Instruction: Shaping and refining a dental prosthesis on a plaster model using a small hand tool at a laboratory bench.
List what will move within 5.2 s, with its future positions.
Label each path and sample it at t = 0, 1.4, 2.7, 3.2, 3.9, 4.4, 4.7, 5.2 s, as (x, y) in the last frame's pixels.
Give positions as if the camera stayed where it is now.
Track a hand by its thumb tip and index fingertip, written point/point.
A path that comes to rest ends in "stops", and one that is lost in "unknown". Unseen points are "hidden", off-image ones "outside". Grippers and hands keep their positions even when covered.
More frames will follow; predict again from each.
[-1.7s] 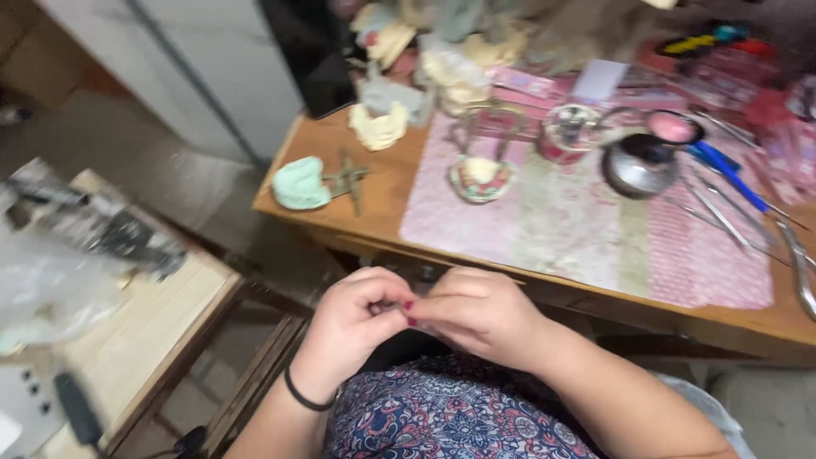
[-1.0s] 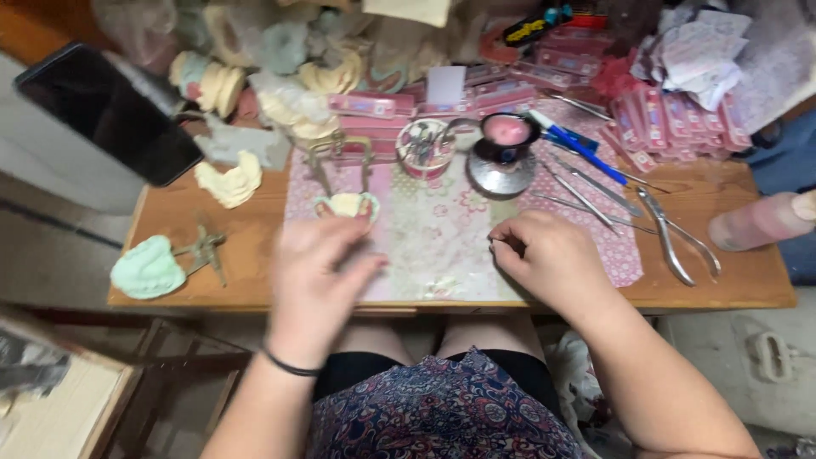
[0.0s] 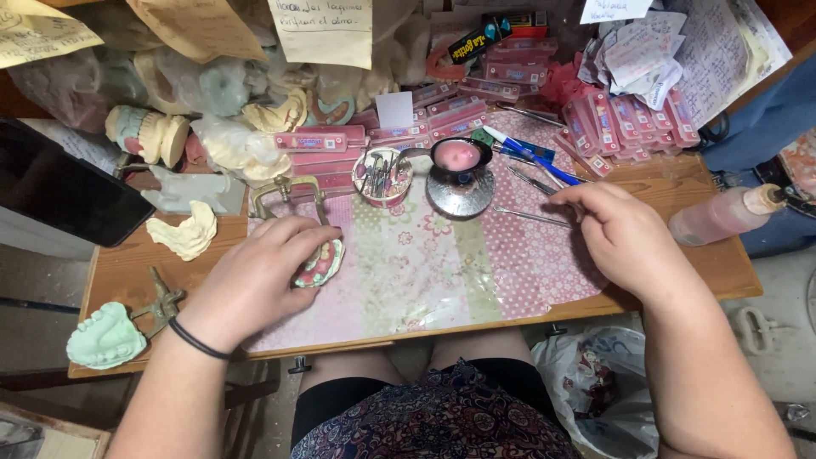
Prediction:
plaster model with pink wax denture on brass articulator frame: (312, 259) (374, 237) (373, 236) (371, 236) (381, 243) stops
slim metal wax spatula: (546, 189) (575, 200) (527, 207) (534, 206) (531, 196) stops
left hand: (308, 291)/(334, 233) (385, 263)/(373, 202) (380, 261)/(373, 202) (380, 260)/(371, 203) (389, 270)/(388, 209) stops
right hand: (596, 218)/(554, 201) (582, 185)/(556, 183) (521, 200)/(516, 187) (532, 198)/(520, 188) (538, 194)/(521, 183) (534, 192)/(514, 185) (533, 195)/(513, 187) (541, 191)/(517, 184)

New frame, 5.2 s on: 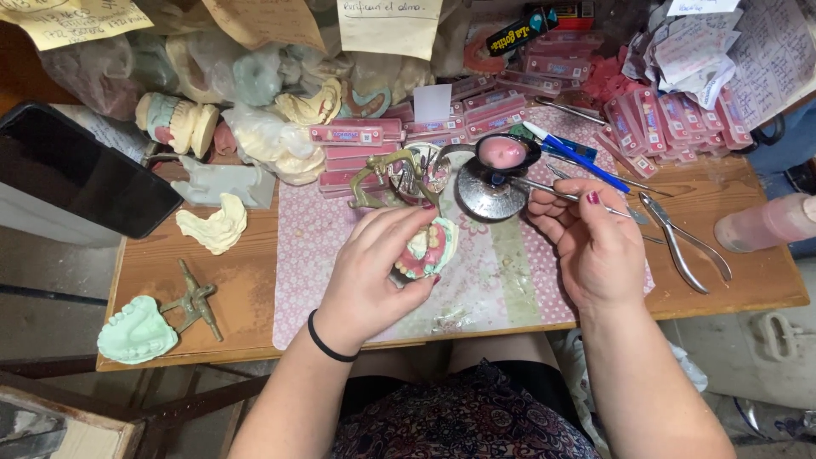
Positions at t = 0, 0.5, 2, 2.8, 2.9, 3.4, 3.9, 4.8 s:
slim metal wax spatula: (571, 198) (572, 198) (584, 186) (568, 237) (526, 258) (517, 272) (520, 277) (510, 260)
right hand: (590, 196)/(562, 186) (592, 195)/(562, 185) (614, 189)/(585, 176) (584, 232)/(554, 230) (548, 262)/(521, 258) (539, 286)/(515, 277) (537, 290)/(515, 283) (514, 257)/(492, 274)

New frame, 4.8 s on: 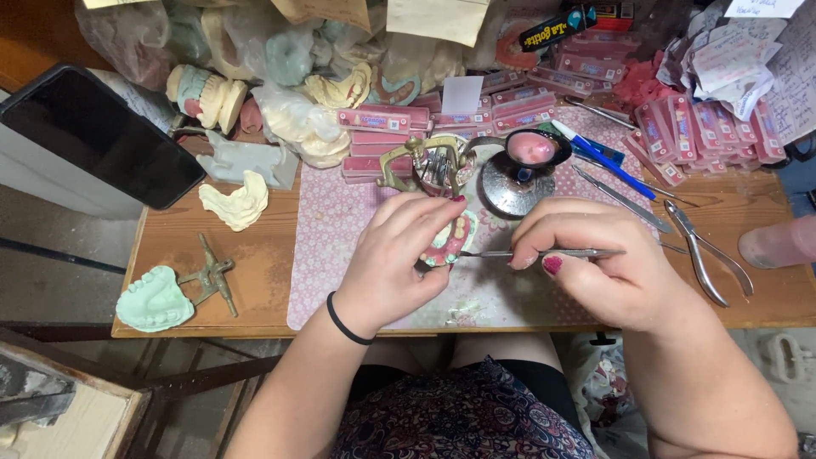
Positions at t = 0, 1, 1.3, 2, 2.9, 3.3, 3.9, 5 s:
plaster model with pink wax denture on brass articulator frame: (446, 237) (443, 233) (431, 265) (426, 275) stops
slim metal wax spatula: (541, 254) (653, 185) (646, 219) (594, 225) stops
left hand: (438, 265)/(462, 204) (443, 261)/(456, 199) (429, 297)/(446, 233) (423, 310)/(435, 241) (425, 312)/(428, 240) (427, 313)/(426, 240) (426, 310)/(424, 242) (426, 308)/(420, 245)
right hand: (545, 251)/(520, 266) (661, 194)/(641, 177) (644, 240)/(636, 199) (542, 258)/(532, 251) (446, 268)/(440, 265) (442, 271)/(437, 267) (442, 268)/(438, 261) (445, 262)/(444, 268)

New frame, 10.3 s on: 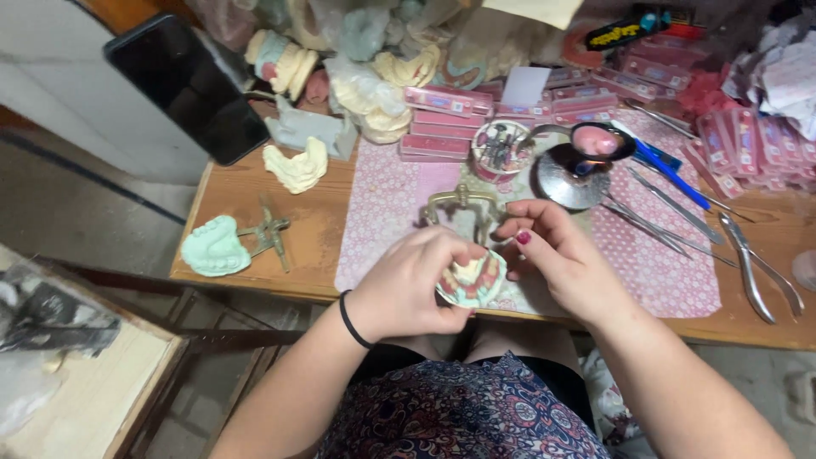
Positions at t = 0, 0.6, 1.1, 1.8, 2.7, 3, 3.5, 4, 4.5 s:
plaster model with pink wax denture on brass articulator frame: (469, 277) (491, 278) (494, 297) (498, 306) (493, 315) (490, 298) (473, 271) (487, 268) (489, 261)
green plaster dental cast on brass articulator arm: (214, 247) (214, 247) (195, 263) (470, 170) (489, 222) (453, 189) (464, 228) (482, 243) (483, 228)
left hand: (466, 306)/(460, 263) (265, 257)/(139, 236) (264, 257)/(153, 243) (473, 158)/(495, 138) (477, 287)/(516, 199) (412, 210)/(474, 158) (479, 249)/(504, 208) (498, 268)/(516, 221) (500, 276)/(502, 209)
right hand: (520, 233)/(510, 210) (530, 210)/(508, 225) (532, 216)/(504, 246) (544, 202)/(502, 250) (525, 214)/(487, 250) (540, 225)/(492, 206) (475, 317)/(474, 246) (478, 295)/(484, 240) (482, 280)/(489, 229)

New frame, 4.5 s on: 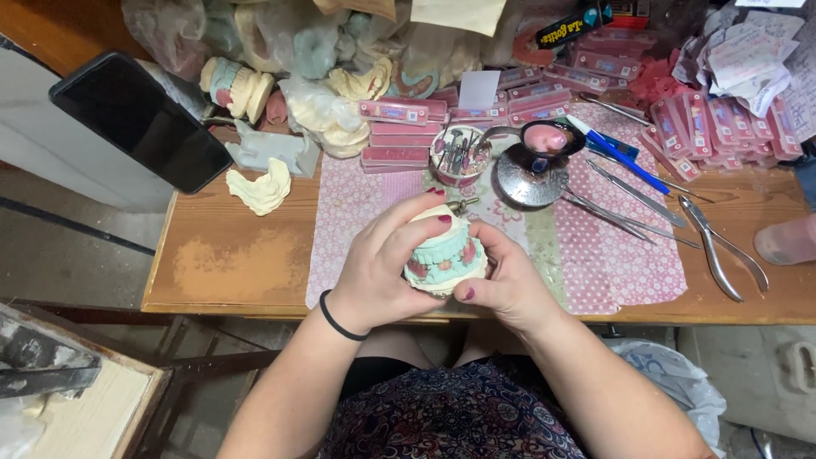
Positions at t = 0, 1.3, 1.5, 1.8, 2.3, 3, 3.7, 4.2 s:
plaster model with pink wax denture on brass articulator frame: (449, 272) (453, 288) (451, 285) (457, 279) (459, 288) (452, 301) (458, 287) (464, 285)
green plaster dental cast on brass articulator arm: (441, 240) (455, 252) (453, 250) (432, 265) (430, 273) (353, 226) (433, 267) (444, 272)
left hand: (462, 286)/(452, 221) (475, 296)/(439, 224) (475, 312)/(439, 215) (444, 326)/(455, 219) (436, 336)/(427, 229) (291, 187)/(386, 193) (449, 273)/(449, 233) (447, 287)/(467, 242)
right hand: (444, 291)/(450, 238) (483, 286)/(440, 234) (461, 315)/(433, 241) (439, 316)/(454, 240) (427, 313)/(462, 265) (453, 348)/(450, 274) (447, 328)/(446, 256) (439, 323)/(460, 259)

